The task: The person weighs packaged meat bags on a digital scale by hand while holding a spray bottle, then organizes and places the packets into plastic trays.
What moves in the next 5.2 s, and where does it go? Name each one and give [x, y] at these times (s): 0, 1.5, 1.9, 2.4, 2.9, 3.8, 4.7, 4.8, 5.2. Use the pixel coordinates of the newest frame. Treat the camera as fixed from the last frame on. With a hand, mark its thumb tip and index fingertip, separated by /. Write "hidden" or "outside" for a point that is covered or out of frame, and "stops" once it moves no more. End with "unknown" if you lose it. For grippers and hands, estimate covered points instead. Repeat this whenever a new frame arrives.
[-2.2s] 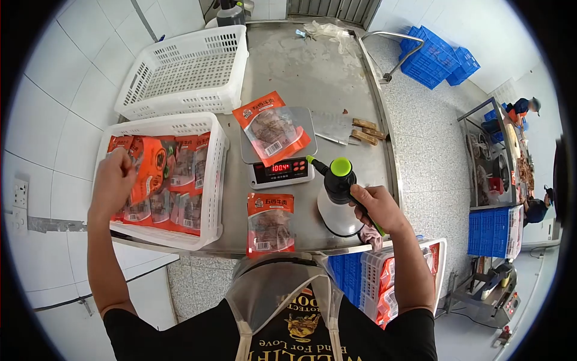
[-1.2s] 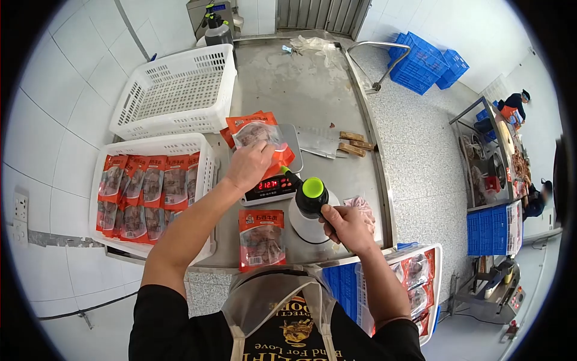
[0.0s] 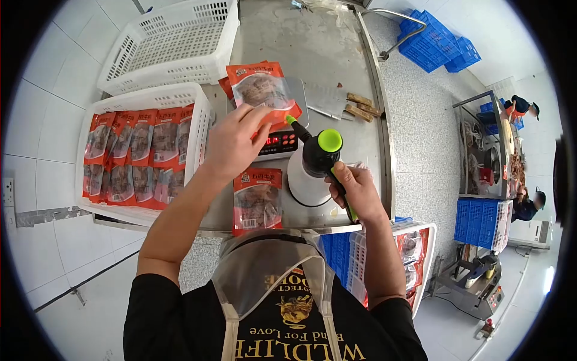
white pump spray bottle with black and green top: [316, 169] [298, 170] [307, 176] [320, 185] [317, 193] [318, 189] [311, 178] [321, 183] [339, 188]
orange meat packet: [225, 87] [225, 87] [225, 87] [229, 102] [224, 137] hidden hidden hidden hidden
orange meat packet: [262, 93] [247, 95] [247, 95] [247, 96] [254, 151] [270, 194] stops
orange meat packet: [98, 137] [98, 137] [98, 137] [98, 137] [98, 137] [96, 137] [112, 126] [115, 115] [219, 52]
left hand: [267, 126]/[267, 114] [218, 181]/[215, 171] [217, 173]/[215, 164] [248, 116]/[254, 126] [249, 185]/[252, 190] [101, 155]/[96, 144] [88, 120]/[90, 121] [90, 104]/[92, 103] [203, 47]/[196, 50]
right hand: [337, 162]/[329, 184] [314, 153]/[316, 178] [336, 165]/[331, 189] [357, 175]/[345, 194] [349, 211]/[360, 180] [374, 183]/[373, 187] [439, 170]/[437, 176] [397, 176]/[396, 181] [362, 206]/[359, 196]

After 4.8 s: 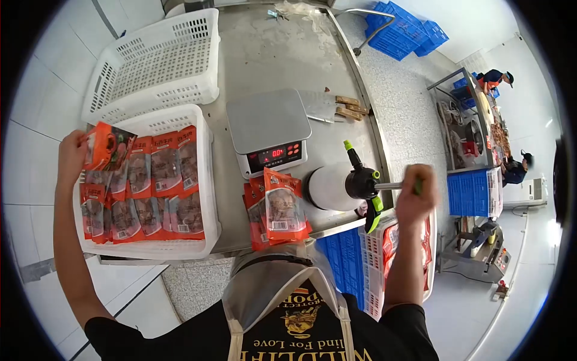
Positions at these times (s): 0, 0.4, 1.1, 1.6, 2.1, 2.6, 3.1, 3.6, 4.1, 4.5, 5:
white pump spray bottle with black and green top: [344, 186] [380, 192] [370, 181] [349, 191] [327, 186] [318, 185] [345, 195] [384, 192] [388, 192] [378, 186] [355, 175]
orange meat packet: [110, 148] [219, 71] [275, 103] [276, 112] [281, 112] stops
orange meat packet: [92, 214] [92, 214] [92, 214] [92, 214] [94, 207] [96, 204] [114, 208] [127, 194] [280, 105] [266, 106] [268, 105]
left hand: [83, 138]/[84, 137] [214, 66]/[206, 70] [289, 115]/[286, 115] [252, 132]/[250, 122] [99, 225]/[89, 198] [100, 226]/[92, 197] [110, 226]/[108, 208] [97, 174]/[94, 179] [274, 114]/[268, 118] [274, 130]/[279, 116] [284, 119]/[282, 118]
right hand: [409, 168]/[409, 173] [379, 199]/[371, 191] [353, 176]/[349, 194] [371, 181]/[363, 200] [358, 184]/[357, 207] [351, 176]/[350, 200] [364, 181]/[359, 203] [376, 190]/[367, 208] [377, 195]/[365, 210] [363, 194]/[356, 209] [341, 175]/[339, 191]

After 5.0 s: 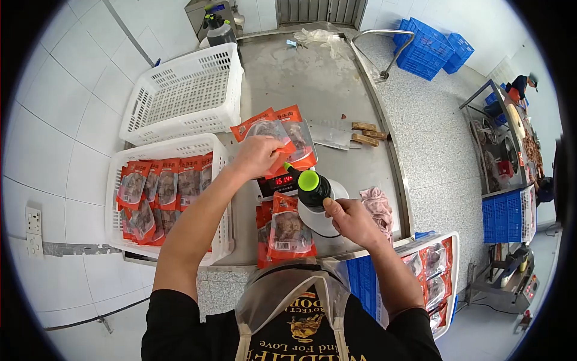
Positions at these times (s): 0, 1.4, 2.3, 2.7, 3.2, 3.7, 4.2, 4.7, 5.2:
white pump spray bottle with black and green top: [319, 200] [322, 205] [342, 210] stops
orange meat packet: [264, 135] [262, 143] [264, 146] [312, 229] [314, 234] [430, 268] [421, 230] [424, 227] [425, 223]
left hand: [280, 148]/[279, 147] [235, 185]/[234, 183] [252, 160]/[257, 159] [303, 237]/[314, 242] [313, 270]/[332, 273] [296, 272]/[305, 276] [283, 246]/[288, 243] [283, 246]/[285, 242] [288, 243]/[289, 237]
right hand: [326, 201]/[331, 217] [335, 199]/[338, 219] [378, 212]/[371, 214] [303, 273]/[310, 243] [313, 258]/[314, 243] [416, 271]/[425, 249] [433, 232]/[434, 230] [432, 221]/[432, 217] [433, 215]/[432, 213]

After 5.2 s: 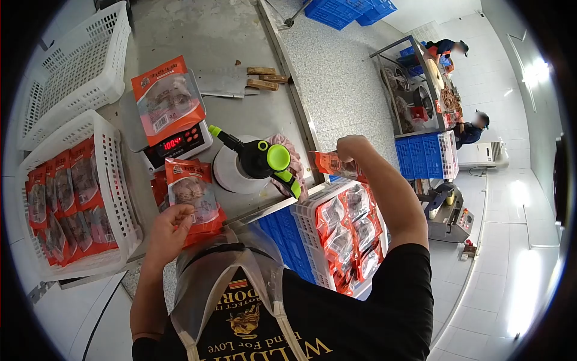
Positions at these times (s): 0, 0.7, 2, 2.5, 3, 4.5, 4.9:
orange meat packet: [169, 99] [169, 99] [169, 99] [169, 99] [169, 99] [174, 115] [207, 224]
orange meat packet: [341, 167] [345, 173] [152, 92] [152, 91] [152, 91] [149, 88] [154, 103]
left hand: [189, 218]/[190, 210] [189, 224]/[189, 213] [147, 102]/[154, 98] [153, 176]/[163, 176] [117, 158]/[130, 162] [135, 104]/[143, 103] [158, 162]/[161, 170]
right hand: [349, 158]/[347, 156] [356, 171]/[356, 165] [232, 248]/[224, 223] [249, 243]/[241, 222] [246, 240]/[239, 222] [177, 112]/[174, 129] [241, 250]/[249, 250]

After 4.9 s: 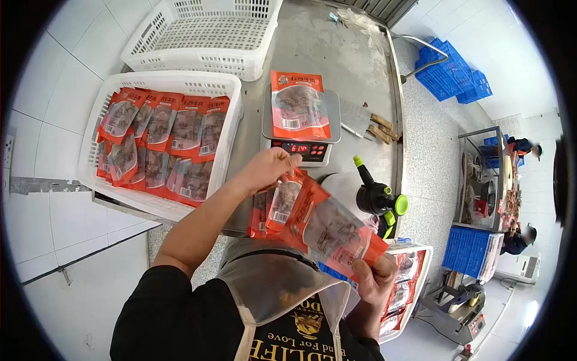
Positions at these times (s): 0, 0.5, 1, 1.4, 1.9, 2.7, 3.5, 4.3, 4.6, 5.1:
orange meat packet: [334, 230] [348, 257] [379, 262] [416, 263] [410, 254] [413, 252] [414, 251] [404, 261] [400, 261] [394, 272]
left hand: [299, 160]/[293, 167] [324, 255]/[339, 244] [350, 261]/[361, 253] [329, 246]/[336, 239] [315, 241]/[320, 235] [316, 235]/[319, 229] [352, 263]/[352, 263] [397, 249]/[400, 253] [394, 243]/[399, 247] [393, 242]/[394, 249]
right hand: [354, 261]/[358, 263] [356, 279]/[367, 273] [361, 288]/[378, 257] [409, 281]/[413, 276] [418, 259]/[422, 258] [424, 251]/[426, 248] [420, 255]/[427, 251] [410, 266]/[410, 266] [406, 264]/[405, 263] [398, 278]/[399, 271]

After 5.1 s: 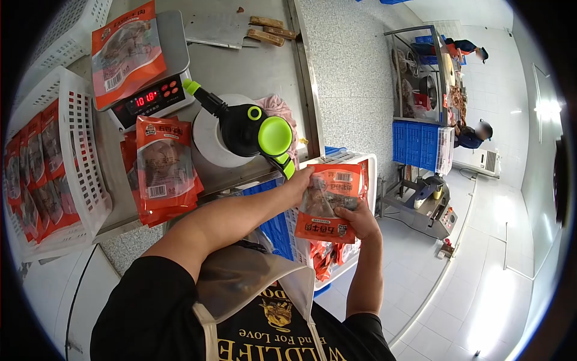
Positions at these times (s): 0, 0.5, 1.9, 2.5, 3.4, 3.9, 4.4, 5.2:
orange meat packet: [330, 202] [326, 226] [42, 64] [121, 66] stops
orange meat packet: [128, 54] [128, 54] [125, 99] [191, 228] [325, 227] [346, 176] [348, 164] hidden
left hand: [317, 166]/[322, 174] [298, 174]/[302, 184] unknown
right hand: [336, 211]/[336, 201] [330, 242]/[330, 233] [115, 106]/[114, 120] [222, 272]/[247, 281] [320, 278]/[341, 216] [362, 188]/[363, 184] [362, 150]/[364, 149] unknown

